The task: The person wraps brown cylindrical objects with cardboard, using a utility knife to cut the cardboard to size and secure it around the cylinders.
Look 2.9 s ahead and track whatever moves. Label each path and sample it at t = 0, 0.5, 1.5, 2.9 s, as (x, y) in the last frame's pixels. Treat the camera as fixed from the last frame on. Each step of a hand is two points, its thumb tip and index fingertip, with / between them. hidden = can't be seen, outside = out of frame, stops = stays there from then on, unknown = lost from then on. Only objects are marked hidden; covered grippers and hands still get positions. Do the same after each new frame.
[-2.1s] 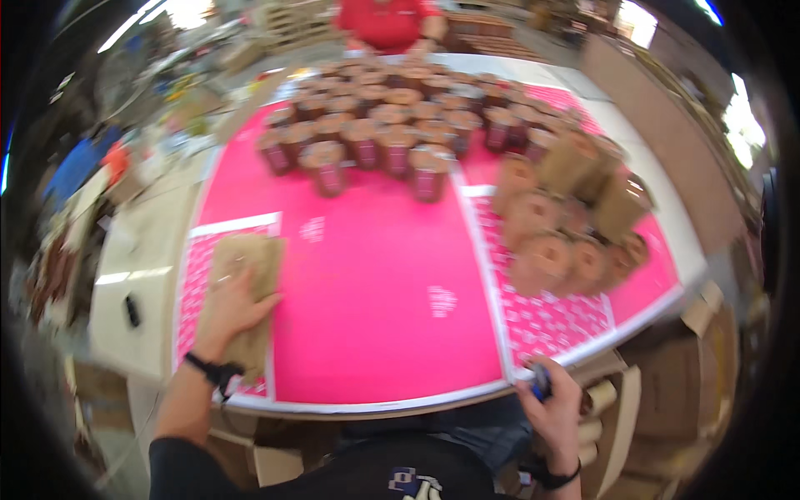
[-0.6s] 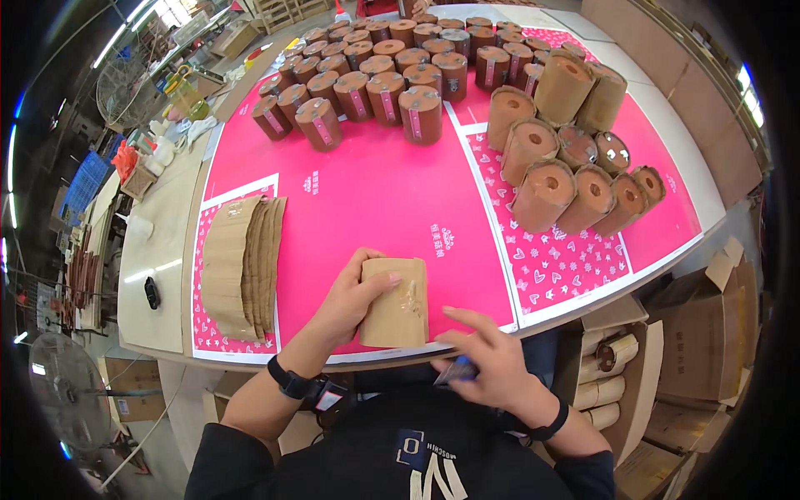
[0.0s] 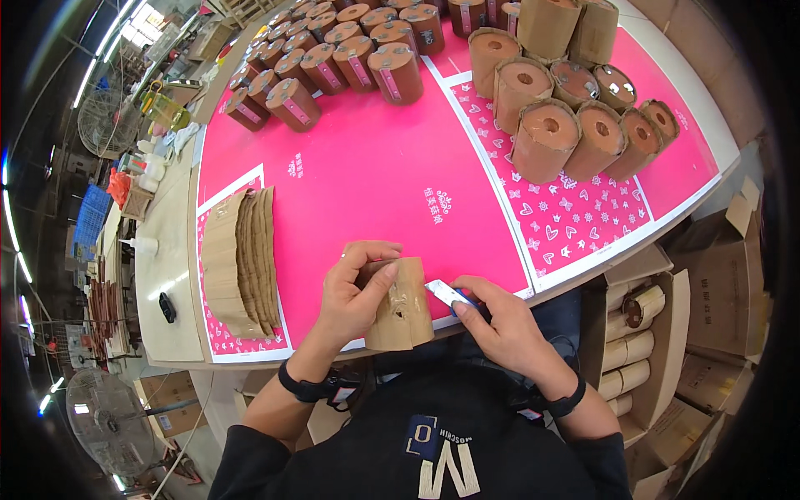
blue utility knife: (458, 300) (460, 287) (519, 281) (531, 288)
brown cylinder: (392, 300) (399, 298) (527, 197) (527, 197)
cardboard wrapper: (400, 306) (363, 303) (453, 304) (458, 293)
left hand: (392, 269)/(395, 258) (347, 252)/(357, 252) (441, 261)/(425, 256) (434, 281)/(438, 277)
right hand: (459, 307)/(460, 283) (440, 306)/(459, 260) (472, 305)/(476, 266) (484, 289)/(488, 289)

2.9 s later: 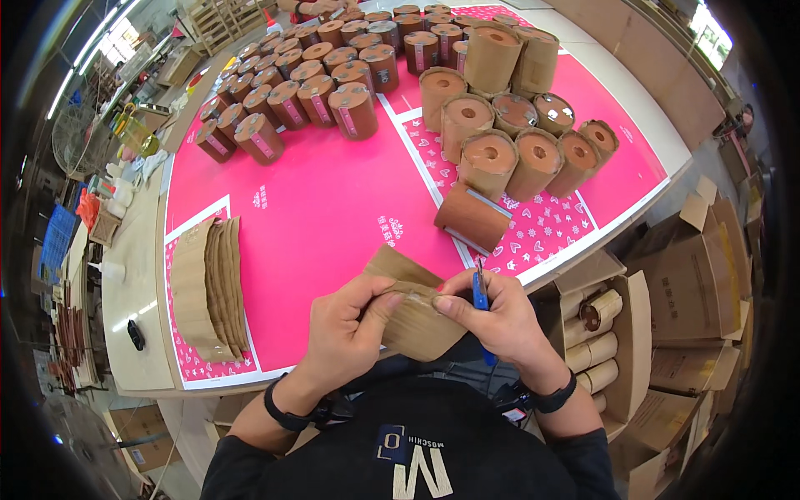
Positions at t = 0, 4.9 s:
blue utility knife: (481, 297) (488, 257)
brown cylinder: (472, 217) (453, 227)
cardboard wrapper: (415, 306) (192, 288)
right hand: (438, 301)/(442, 302) (463, 266)/(487, 208)

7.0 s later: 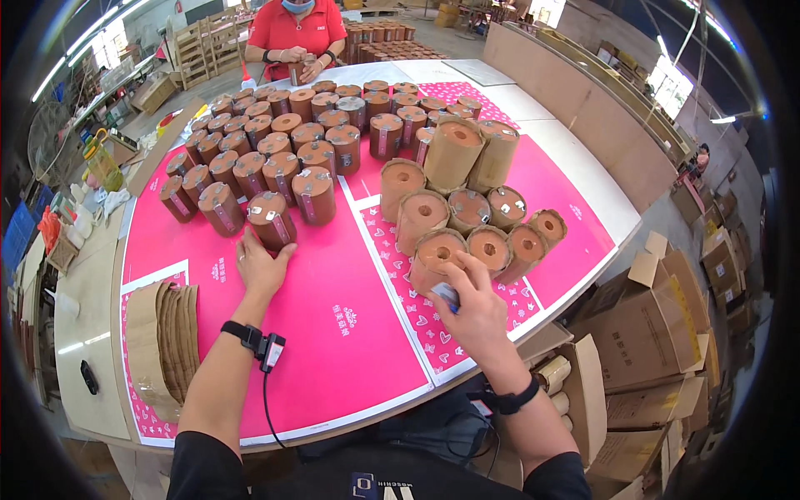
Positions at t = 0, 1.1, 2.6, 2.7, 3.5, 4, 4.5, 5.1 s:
blue utility knife: (446, 297) (418, 413) (385, 380) (382, 379) (374, 380) (432, 392) (455, 413) (441, 348)
brown cylinder: (438, 259) (357, 383) (344, 388) (343, 387) (341, 392) (366, 387) (410, 354) (458, 306)
cardboard wrapper: (429, 267) (354, 408) (348, 393) (348, 393) (346, 398) (341, 401) (364, 418) (152, 349)
left hand: (287, 250)/(243, 223) (382, 409)/(328, 354) (342, 364)/(338, 347) (343, 361)/(341, 348) (334, 353)/(337, 358) (310, 350)/(319, 351) (362, 378)/(354, 361) (138, 354)/(122, 344)
right hand: (437, 295)/(445, 266) (410, 423)/(407, 411) (391, 387)/(385, 371) (389, 385)/(383, 371) (379, 384)/(375, 374) (403, 422)/(409, 380) (423, 416)/(427, 381) (431, 349)/(452, 313)

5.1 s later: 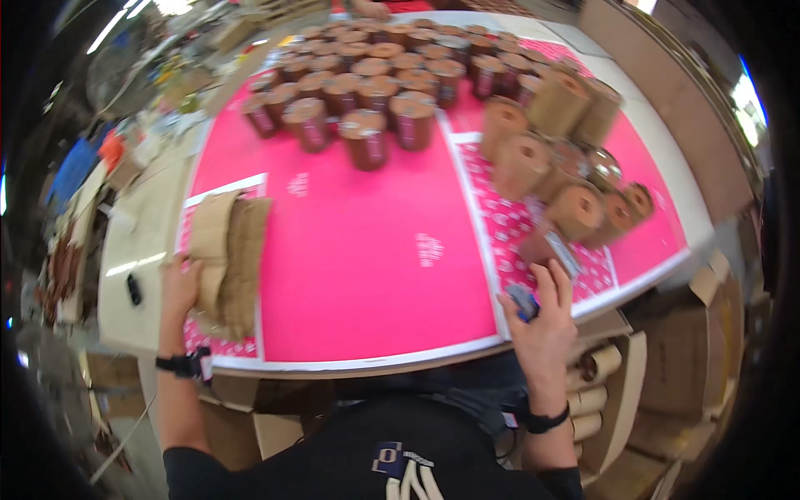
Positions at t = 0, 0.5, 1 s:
blue utility knife: (522, 301) (462, 333) (393, 304)
left hand: (198, 260)/(182, 249) (441, 361)/(438, 283) (394, 320)/(404, 303)
right hand: (512, 300)/(542, 266) (443, 323)/(445, 306) (528, 266)/(552, 228)

